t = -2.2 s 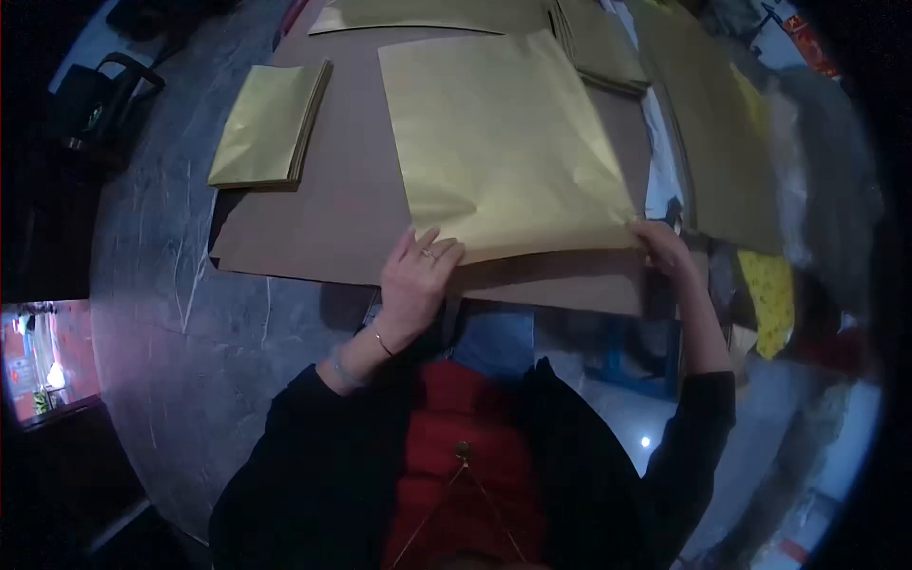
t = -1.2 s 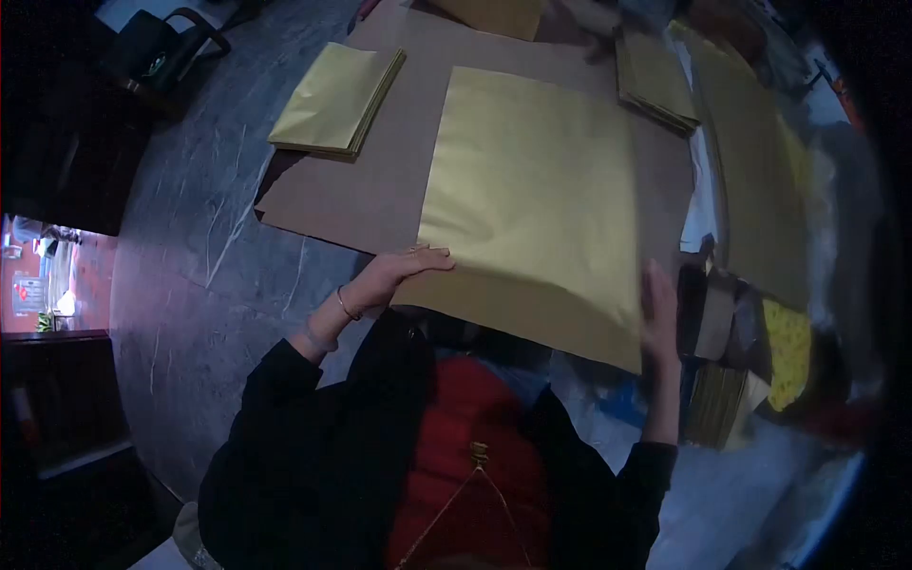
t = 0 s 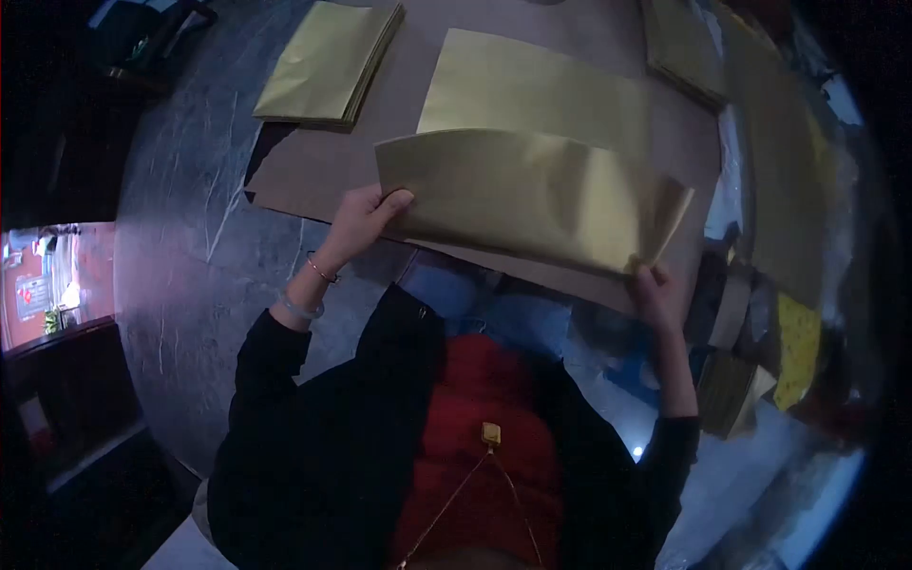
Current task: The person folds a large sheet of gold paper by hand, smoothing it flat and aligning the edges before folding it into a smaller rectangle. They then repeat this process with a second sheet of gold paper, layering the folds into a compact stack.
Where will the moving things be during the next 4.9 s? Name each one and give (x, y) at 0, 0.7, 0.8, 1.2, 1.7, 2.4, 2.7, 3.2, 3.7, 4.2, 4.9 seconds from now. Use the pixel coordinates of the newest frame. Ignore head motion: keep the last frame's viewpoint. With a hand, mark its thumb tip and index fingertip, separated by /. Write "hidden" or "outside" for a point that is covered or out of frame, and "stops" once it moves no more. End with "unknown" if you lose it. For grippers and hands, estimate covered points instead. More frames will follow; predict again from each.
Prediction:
large folded bundle of gold paper: (534, 164) (508, 137) (502, 119) (493, 112) (494, 131) (500, 123) (489, 134) (503, 116) (494, 121) (487, 129) (515, 135)
left hand: (406, 194)/(402, 202) (415, 171)/(423, 180) (417, 174)/(424, 182) (424, 177)/(418, 195) (419, 175)/(427, 187) (424, 179)/(430, 187) (422, 173)/(427, 186) (429, 183)/(431, 186) (417, 173)/(428, 183) (414, 191)/(419, 173) (412, 204)/(408, 195)
right hand: (632, 266)/(624, 269) (532, 185)/(533, 168) (461, 161)/(459, 142) (434, 163)/(437, 140) (461, 183)/(455, 174) (450, 168)/(461, 151) (458, 204)/(464, 198) (455, 169)/(476, 155) (453, 179)/(459, 174) (461, 191)/(459, 175) (471, 246)/(465, 233)

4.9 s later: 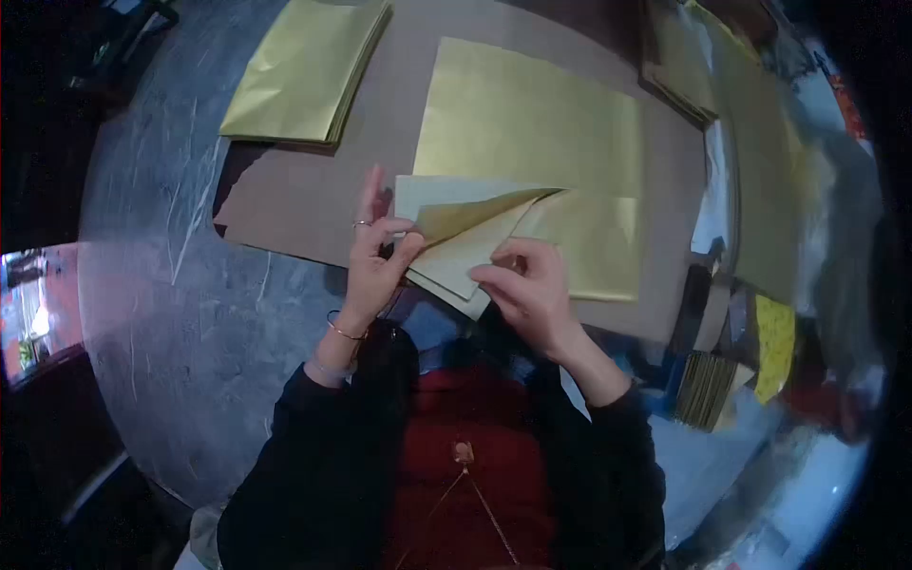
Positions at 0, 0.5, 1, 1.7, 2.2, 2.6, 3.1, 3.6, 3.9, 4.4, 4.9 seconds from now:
large folded bundle of gold paper: (530, 168) (527, 169) (532, 170) (533, 179) (557, 176) (649, 86) (533, 136) (511, 147) (507, 148) (526, 193) (542, 175)
single creased gold paper sheet: hidden hidden hidden hidden hidden hidden hidden hidden (504, 123) (540, 102) outside
left hand: (414, 243)/(408, 232) (430, 255)/(427, 230) (458, 301)/(471, 261) (461, 310)/(470, 279) (430, 191)/(444, 148) (402, 41)/(456, 22) (427, 167)/(432, 166) (394, 194)/(410, 185) (394, 195)/(409, 185) (402, 200)/(415, 192) (556, 110)/(564, 79)
right hand: (483, 288)/(479, 279) (499, 250)/(516, 240) (474, 286)/(482, 272) (656, 283)/(661, 263) (739, 297)/(754, 298) unknown

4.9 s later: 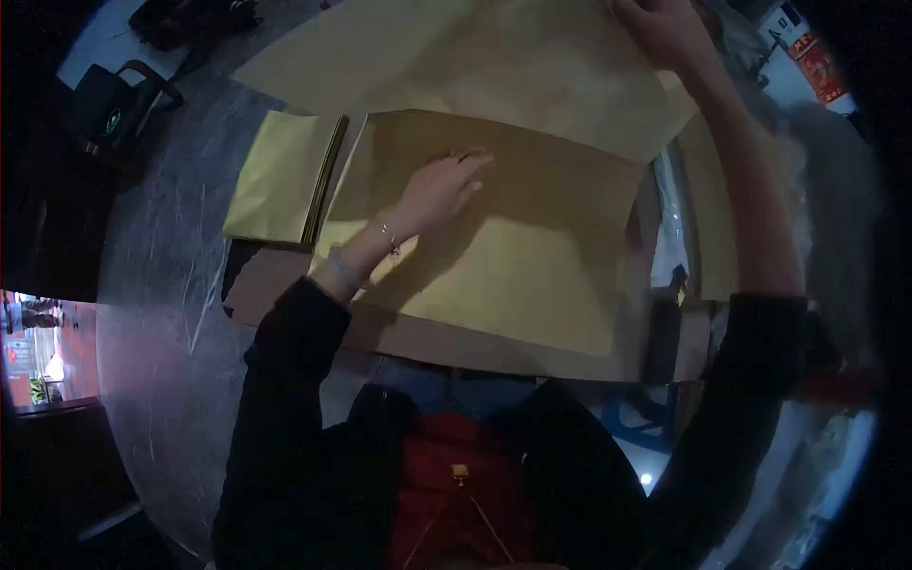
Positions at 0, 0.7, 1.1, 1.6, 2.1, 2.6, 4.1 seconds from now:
single creased gold paper sheet: (484, 64) (537, 66) (562, 76) (640, 97) (761, 135) (807, 153) (722, 233)
left hand: (480, 190)/(484, 160) (494, 139)/(487, 128) (494, 145)/(486, 136) (489, 148)/(487, 135) (548, 56)/(545, 62) (702, 50)/(681, 4) (676, 140)/(672, 146)
right hand: (611, 15)/(608, 13) outside outside unknown

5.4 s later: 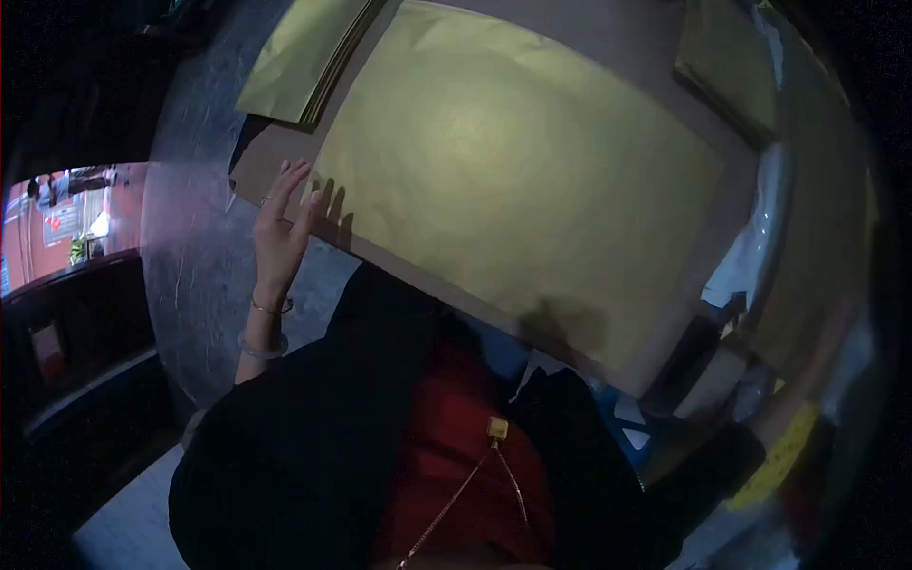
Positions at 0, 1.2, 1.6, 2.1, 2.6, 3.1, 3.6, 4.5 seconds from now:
single creased gold paper sheet: (812, 228) (802, 254) stops
left hand: (312, 195)/(307, 168) (317, 195)/(296, 173) (421, 271)/(436, 213) (421, 273)/(456, 242) (413, 258)/(440, 244) (404, 250)/(425, 242) (414, 238)/(417, 231) (415, 238)/(415, 231)
right hand: (836, 300)/(848, 290) (623, 327)/(645, 325) (512, 312)/(519, 290) (592, 364)/(627, 342) (593, 357)/(611, 325) (604, 350)/(609, 344) (606, 346)/(613, 343) (612, 344)/(614, 337)

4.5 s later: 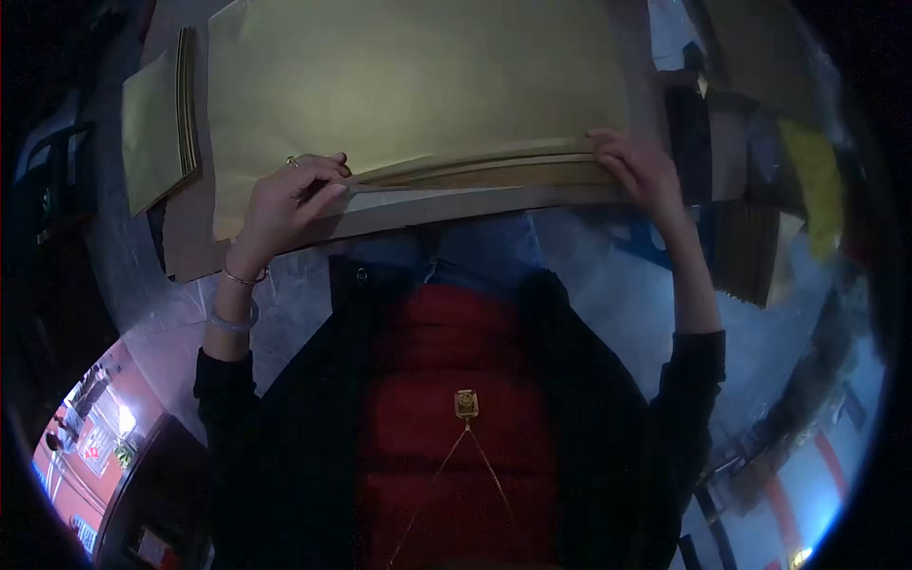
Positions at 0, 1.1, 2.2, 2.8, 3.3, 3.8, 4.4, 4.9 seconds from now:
left hand: (341, 188)/(337, 181) (333, 186)/(334, 166) (335, 207)/(332, 163) (292, 86)/(282, 59) (276, 78)/(271, 48) (272, 77)/(270, 46) (275, 60)/(271, 39) outside
right hand: (606, 158)/(603, 151) (621, 142)/(611, 123) (656, 93)/(652, 67) (468, 37)/(462, 7) (482, 30)/outside (480, 31)/outside (469, 30)/outside (474, 34)/(466, 3)

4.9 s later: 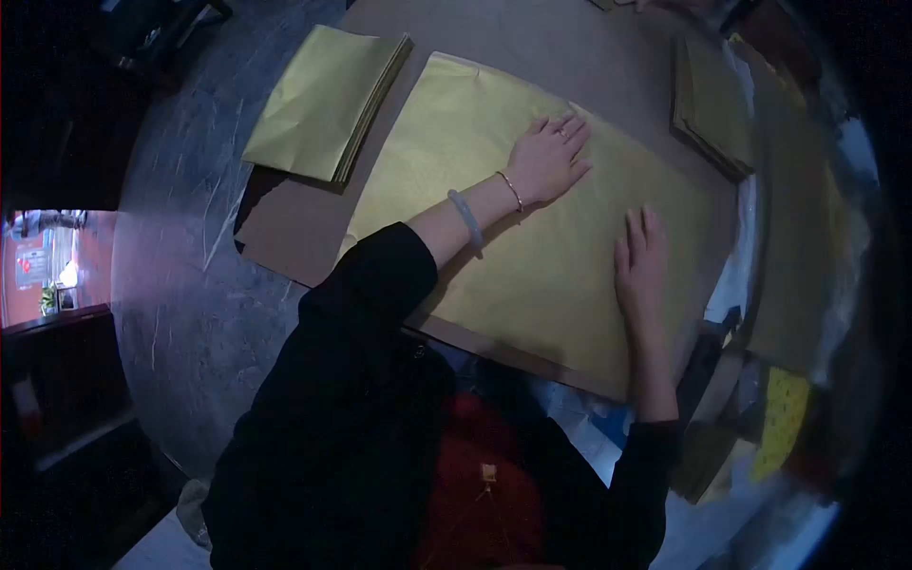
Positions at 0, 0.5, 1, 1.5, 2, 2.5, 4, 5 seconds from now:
large folded bundle of gold paper: (542, 225) (542, 225) (542, 225) (542, 225) (542, 225) (542, 225) (542, 225) (609, 191)
left hand: (589, 165)/(583, 126) (498, 93)/(477, 56) (481, 85)/(458, 51) (476, 86)/(457, 52) (475, 83)/(456, 47) (475, 81)/(455, 45) (389, 269)/(360, 215) (579, 396)/(620, 355)
right hand: (622, 242)/(631, 214) (626, 241)/(637, 212) (540, 128)/(551, 104) (629, 150)/(640, 133) (697, 192)/(713, 180) (709, 212)/(722, 195) (679, 193)/(692, 171) (748, 177)/(750, 182)

